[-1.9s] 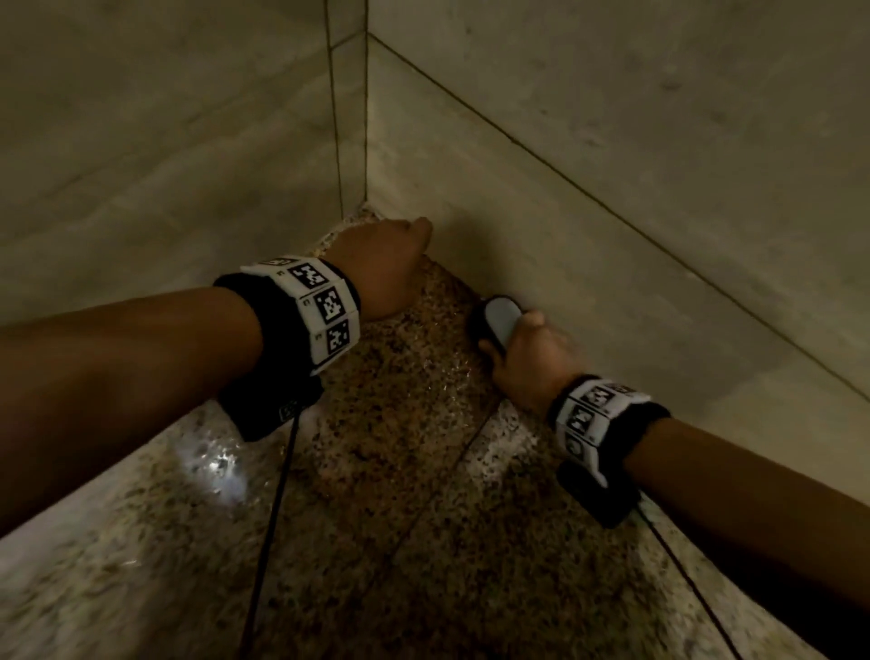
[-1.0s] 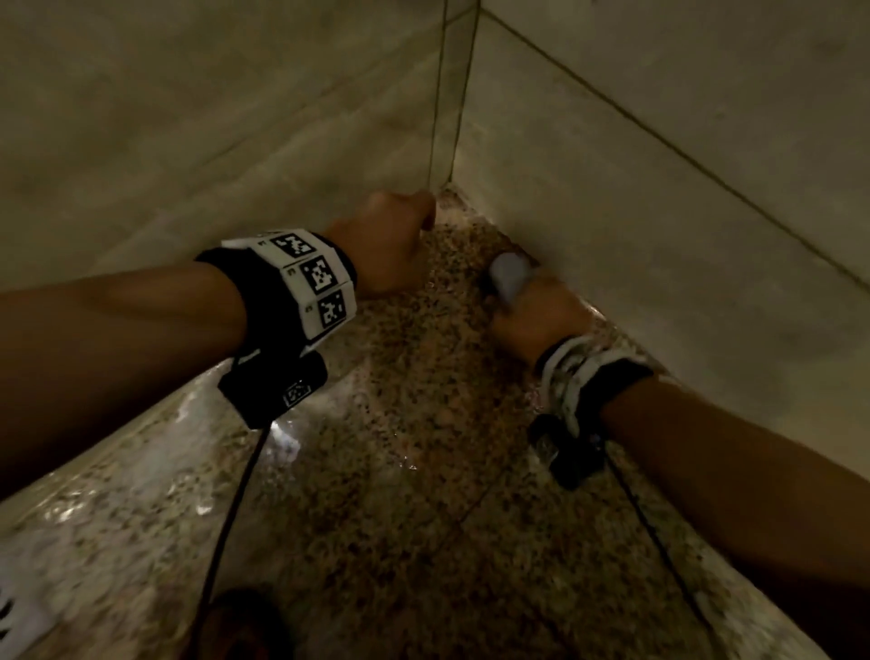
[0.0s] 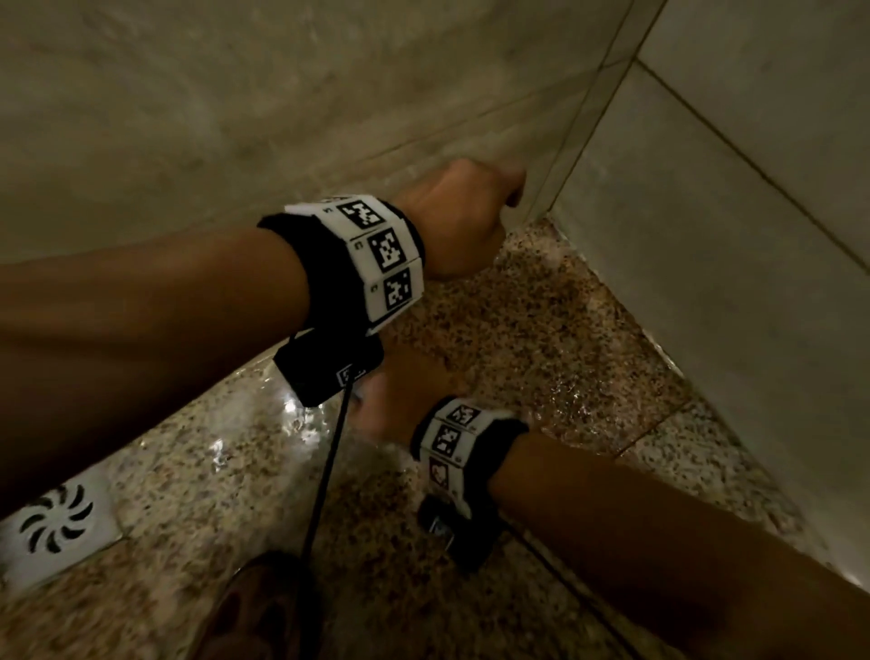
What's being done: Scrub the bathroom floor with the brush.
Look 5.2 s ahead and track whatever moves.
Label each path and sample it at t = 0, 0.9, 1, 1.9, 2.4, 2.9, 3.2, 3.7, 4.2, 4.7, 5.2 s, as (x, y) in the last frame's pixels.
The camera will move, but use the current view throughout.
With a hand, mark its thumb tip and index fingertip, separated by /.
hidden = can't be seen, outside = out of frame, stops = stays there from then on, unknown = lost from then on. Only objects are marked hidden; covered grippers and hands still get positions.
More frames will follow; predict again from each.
black and grey scrub brush: (356, 395) (587, 275) (571, 255) (451, 322) (557, 227) (471, 277) (430, 289) (597, 301) (586, 278) (472, 316) (413, 341)
left hand: (485, 211)/(510, 199) (548, 184)/(553, 176) (568, 185)/(564, 177) (550, 163)/(569, 155) (575, 176)/(583, 141) (522, 149)/(543, 128) (489, 152)/(505, 137) (539, 205)/(555, 186) (518, 202)/(517, 188) (461, 229)/(475, 207) (421, 248)/(434, 226)
right hand: (355, 366)/(365, 388) (559, 290)/(596, 300) (544, 273)/(580, 275) (454, 329)/(470, 326) (522, 244)/(559, 225) (446, 301)/(463, 290) (426, 308)/(454, 292) (583, 324)/(625, 294) (558, 298)/(578, 298) (446, 342)/(466, 336) (389, 368)/(414, 381)

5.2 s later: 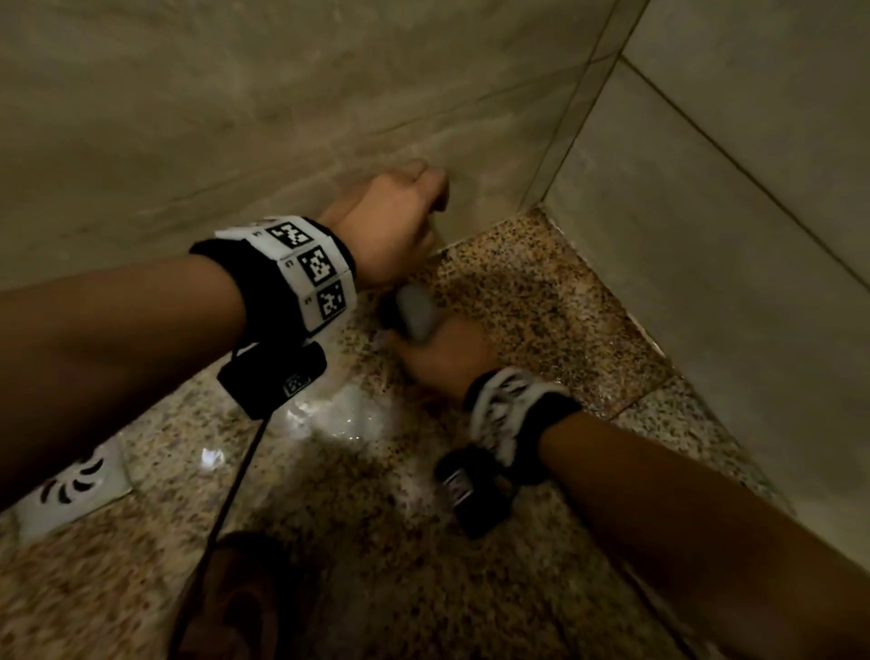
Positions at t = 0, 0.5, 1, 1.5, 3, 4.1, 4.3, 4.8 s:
black and grey scrub brush: (412, 314) (412, 382) (444, 384) (530, 364) (482, 415) (484, 421) (427, 428) (361, 419)
left hand: (422, 221)/(435, 203) (515, 259)/(528, 245) (492, 263)/(503, 247) (487, 272)/(497, 253) (519, 299)/(530, 285) (511, 330)/(522, 317) (504, 329)/(516, 315) (442, 318)/(455, 303)
right hand: (389, 337)/(412, 353) (394, 409)/(426, 415) (435, 412)/(459, 394) (511, 390)/(546, 384) (466, 443)/(503, 448) (466, 450)/(499, 448) (406, 456)/(444, 465) (345, 445)/(375, 463)

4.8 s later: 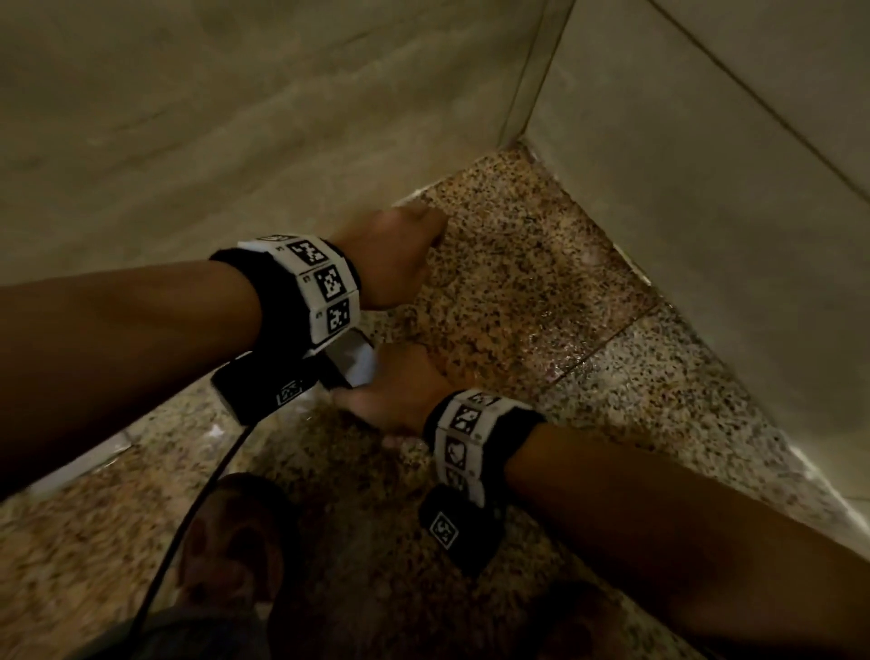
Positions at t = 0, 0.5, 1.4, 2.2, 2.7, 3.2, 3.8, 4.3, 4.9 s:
black and grey scrub brush: (349, 361) (577, 291) (542, 325) (635, 332) (554, 329) (579, 249) (722, 375) (676, 317) (705, 343)
left hand: (422, 253)/(436, 238) (473, 249)/(482, 237) (558, 244)/(568, 232) (558, 270)/(566, 258) (574, 255)/(581, 245) (561, 252)/(567, 236) (665, 325)/(669, 290) (655, 311)/(647, 285) (721, 349)/(702, 329)
right hand: (335, 386)/(367, 402) (551, 312)/(584, 335) (519, 347)/(559, 370) (614, 348)/(658, 359) (534, 347)/(569, 358) (569, 266)/(610, 245) (691, 374)/(732, 405) (656, 319)/(704, 330) (696, 356)/(719, 351)

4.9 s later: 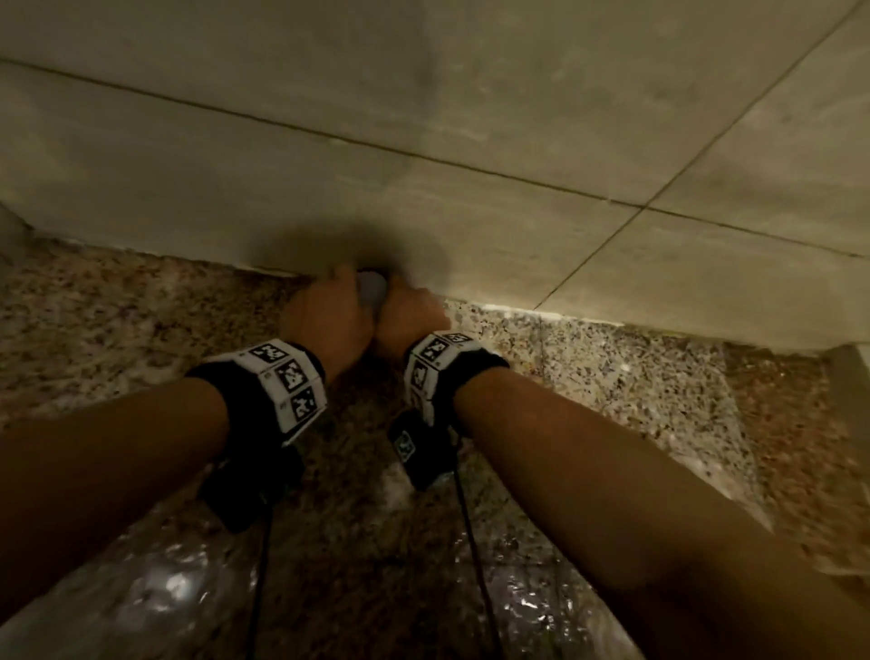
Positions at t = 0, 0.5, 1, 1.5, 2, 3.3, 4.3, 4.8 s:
black and grey scrub brush: (371, 290) (517, 315) (566, 323) (489, 309) (574, 325) (463, 309) (298, 418) (335, 324)
left hand: (374, 293)/(355, 285) (458, 300)/(442, 288) (458, 301)/(445, 290) (474, 307)/(448, 316) (542, 319)/(524, 324) (405, 292)/(387, 276) (308, 291)/(292, 279) (309, 290)/(288, 276)
right hand: (371, 308)/(387, 285) (494, 324)/(512, 327) (559, 350)/(605, 315) (487, 305)/(506, 313) (573, 310)/(581, 328) (471, 300)/(474, 298) (293, 441)/(298, 383) (320, 352)/(337, 325)

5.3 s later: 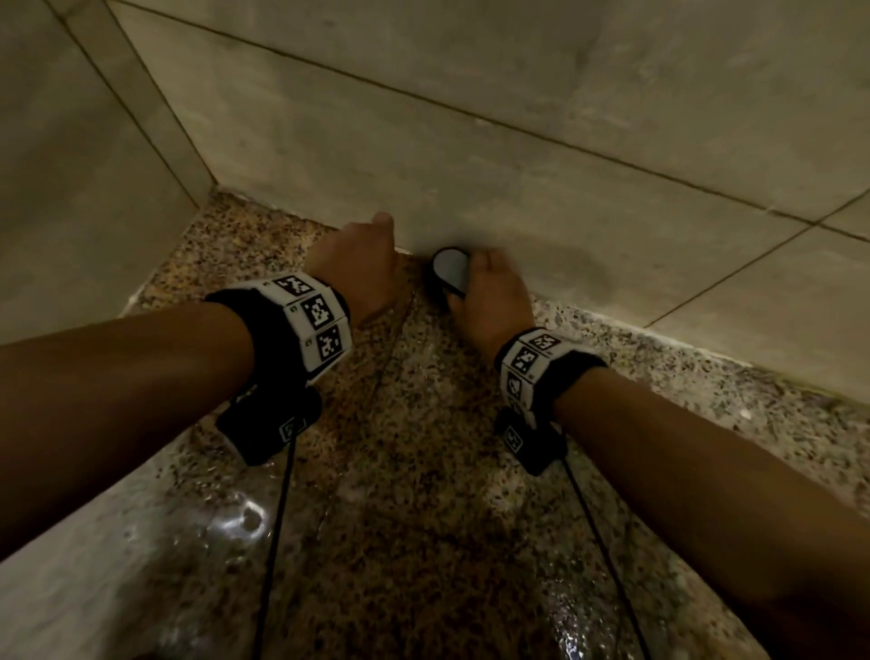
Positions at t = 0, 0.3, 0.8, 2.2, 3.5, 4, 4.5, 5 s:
black and grey scrub brush: (451, 272) (373, 429) (376, 457) (527, 314) (504, 384) (569, 346) (563, 379) (570, 394)
left hand: (398, 248)/(380, 238) (413, 250)/(397, 231) (433, 266)/(418, 251) (494, 276)/(484, 260) (523, 285)/(512, 274) (531, 297)/(518, 278) (541, 359)/(536, 341) (564, 369)/(561, 352)
right hand: (450, 291)/(474, 258) (370, 450)/(366, 395) (381, 472)/(385, 414) (512, 336)/(542, 296) (492, 406)/(523, 378) (547, 375)/(584, 342) (547, 408)/(579, 383) (557, 420)/(582, 381)

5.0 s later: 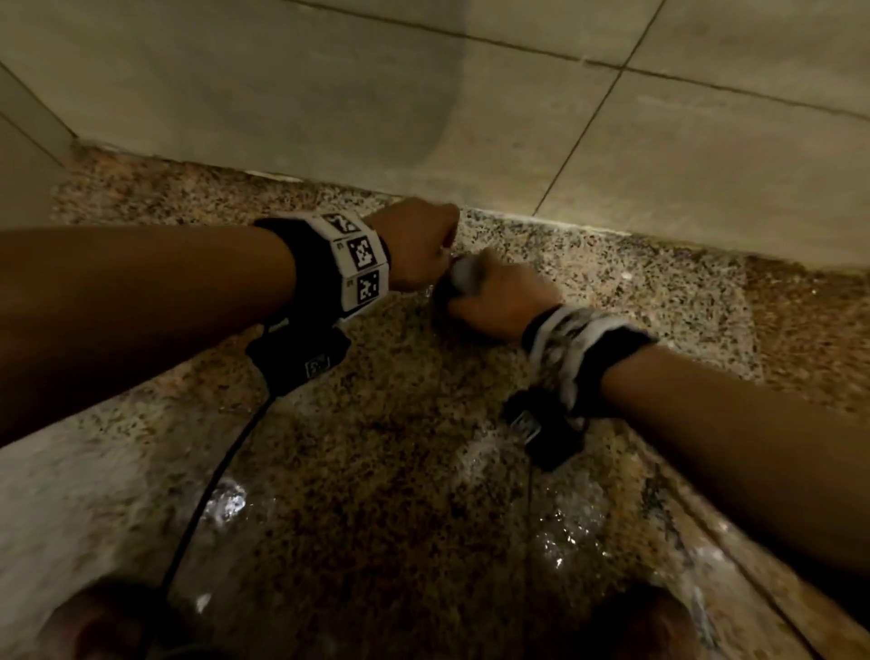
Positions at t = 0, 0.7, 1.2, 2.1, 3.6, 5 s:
black and grey scrub brush: (462, 279) (549, 388) (536, 377) (375, 315) (308, 246) (247, 287)
left hand: (445, 251)/(443, 239) (440, 265)/(436, 257) (439, 276)/(439, 269) (350, 252)/(344, 249) (177, 251)/(184, 251) (198, 243)/(190, 250)
right hand: (451, 302)/(475, 268) (525, 367)/(537, 357) (493, 355)/(514, 350) (350, 336)/(391, 306) (284, 272)/(324, 236) (227, 313)/(248, 271)

